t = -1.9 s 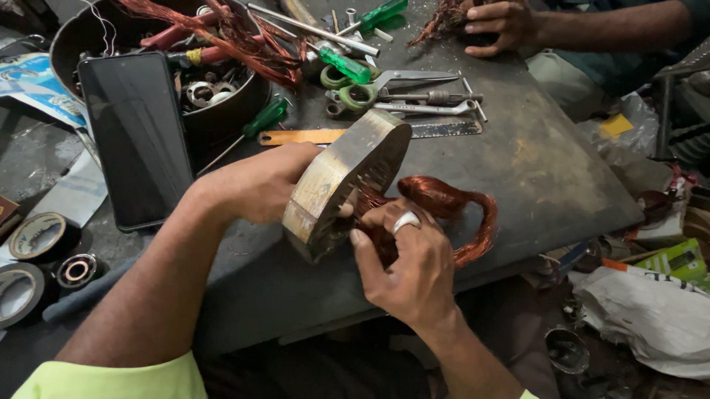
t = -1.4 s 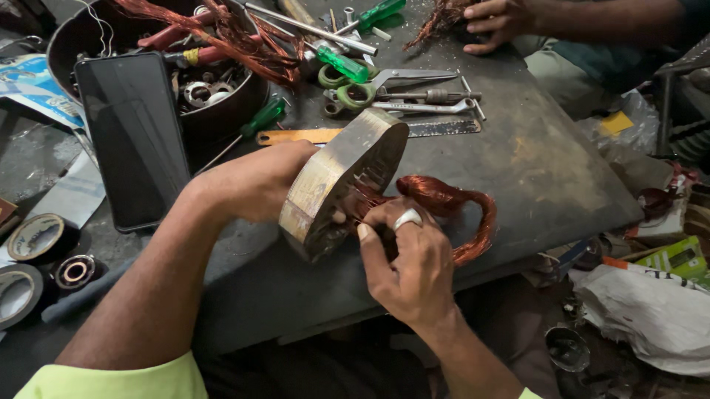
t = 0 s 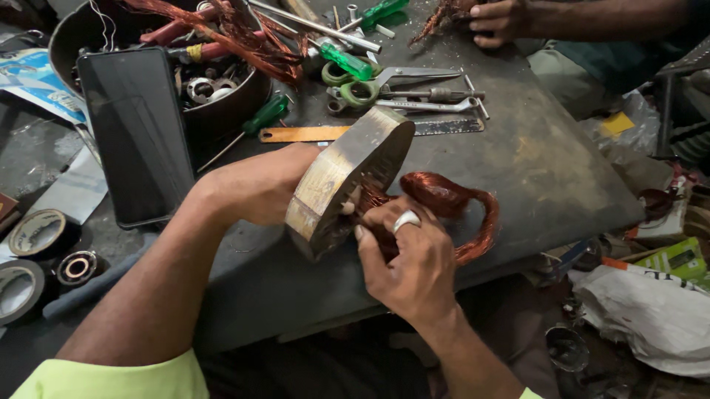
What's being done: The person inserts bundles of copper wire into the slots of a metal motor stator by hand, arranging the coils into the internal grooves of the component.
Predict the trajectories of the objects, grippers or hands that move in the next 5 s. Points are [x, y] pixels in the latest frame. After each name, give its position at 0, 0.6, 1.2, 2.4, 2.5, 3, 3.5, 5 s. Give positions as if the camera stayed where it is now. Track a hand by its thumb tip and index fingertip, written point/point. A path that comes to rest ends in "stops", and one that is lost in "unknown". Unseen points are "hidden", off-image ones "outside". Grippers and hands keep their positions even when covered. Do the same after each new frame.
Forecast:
left hand: [331, 211]/[351, 183] [336, 207]/[357, 177] [336, 218]/[353, 184] [345, 220]/[355, 198] [346, 218]/[354, 189] [346, 219]/[352, 200] [331, 220]/[354, 181] [321, 204]/[339, 164]
right hand: [365, 228]/[371, 223] [370, 222]/[372, 220] [365, 225]/[371, 220] [365, 223]/[370, 220] [362, 228]/[369, 223] [371, 229]/[371, 221] [362, 221]/[370, 220] [366, 233]/[354, 212]

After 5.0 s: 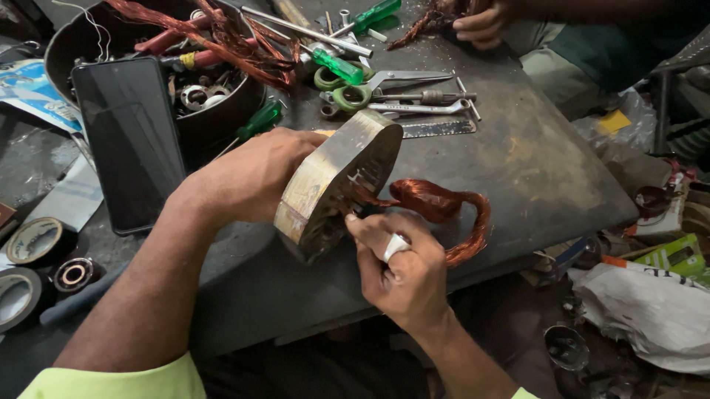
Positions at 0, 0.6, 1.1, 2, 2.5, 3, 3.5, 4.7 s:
left hand: [317, 207]/[334, 166] [324, 205]/[338, 179] [326, 202]/[341, 188] [347, 215]/[357, 181] [348, 209]/[360, 180] [332, 217]/[355, 178] [318, 201]/[327, 183] [307, 211]/[319, 171]
right hand: [362, 236]/[349, 215] [365, 226]/[358, 201] [365, 222]/[367, 204] [361, 226]/[376, 206] [364, 219]/[369, 210] [362, 227]/[364, 212] [367, 232]/[355, 215] [376, 229]/[362, 214]

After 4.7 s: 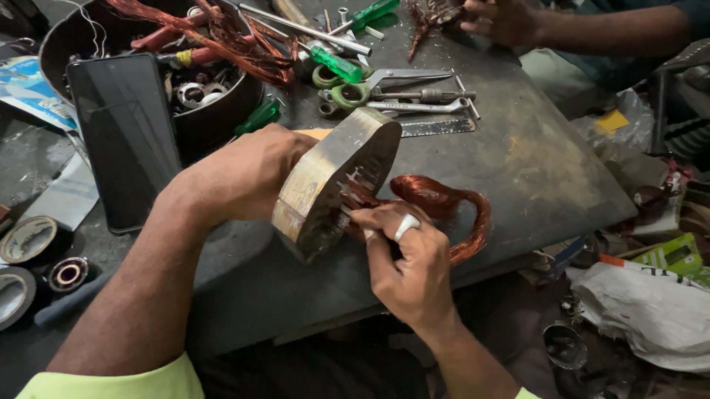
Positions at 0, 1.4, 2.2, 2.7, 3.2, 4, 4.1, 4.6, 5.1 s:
left hand: [305, 210]/[317, 170] [311, 207]/[316, 172] [306, 211]/[316, 172] [307, 202]/[316, 175] [309, 204]/[322, 176] [316, 212]/[335, 160] [321, 217]/[346, 161] [316, 208]/[327, 184] [328, 207]/[342, 178]
right hand: [375, 228]/[360, 213] [357, 232]/[360, 222] [355, 235]/[358, 224] [354, 236]/[359, 224] [355, 235]/[358, 225] [359, 234]/[361, 225] [361, 232]/[365, 226] [359, 232]/[365, 223] [362, 227]/[366, 227]

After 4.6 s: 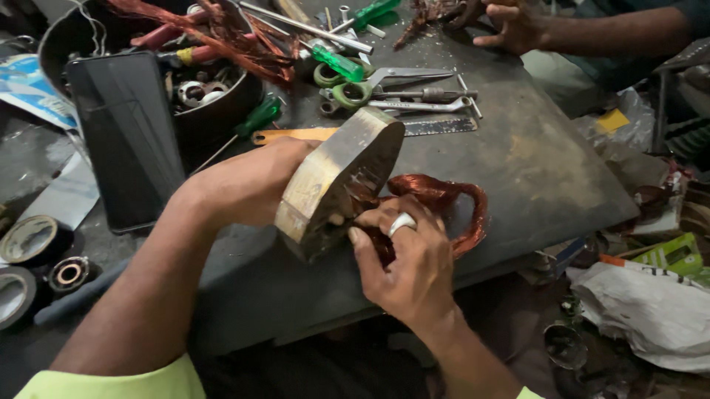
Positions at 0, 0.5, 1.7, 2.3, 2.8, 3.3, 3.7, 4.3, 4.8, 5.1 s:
left hand: [315, 208]/[326, 184] [328, 207]/[342, 178] [318, 215]/[341, 179] [318, 212]/[342, 179] [323, 209]/[343, 178] [324, 211]/[346, 178] [323, 212]/[344, 180] [323, 212]/[337, 180] [332, 210]/[343, 179] [323, 215]/[344, 181]

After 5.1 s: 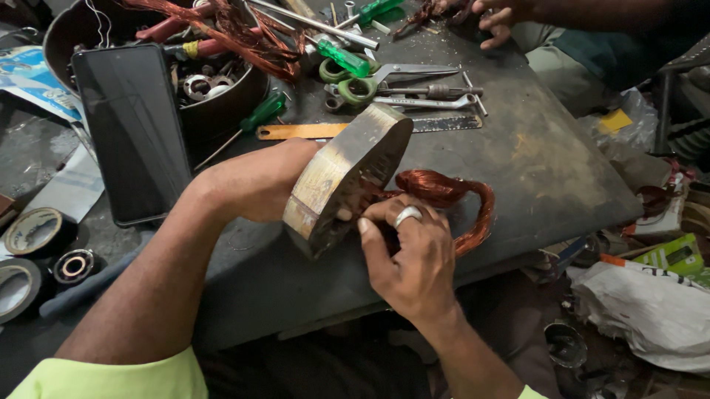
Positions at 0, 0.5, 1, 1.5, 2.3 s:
metal motor stator: [347, 180] [350, 179] [347, 179] [347, 179] [363, 186]
left hand: [327, 209]/[348, 176] [339, 210]/[356, 179] [334, 211]/[353, 174] [338, 216]/[356, 185] [342, 220]/[358, 183]

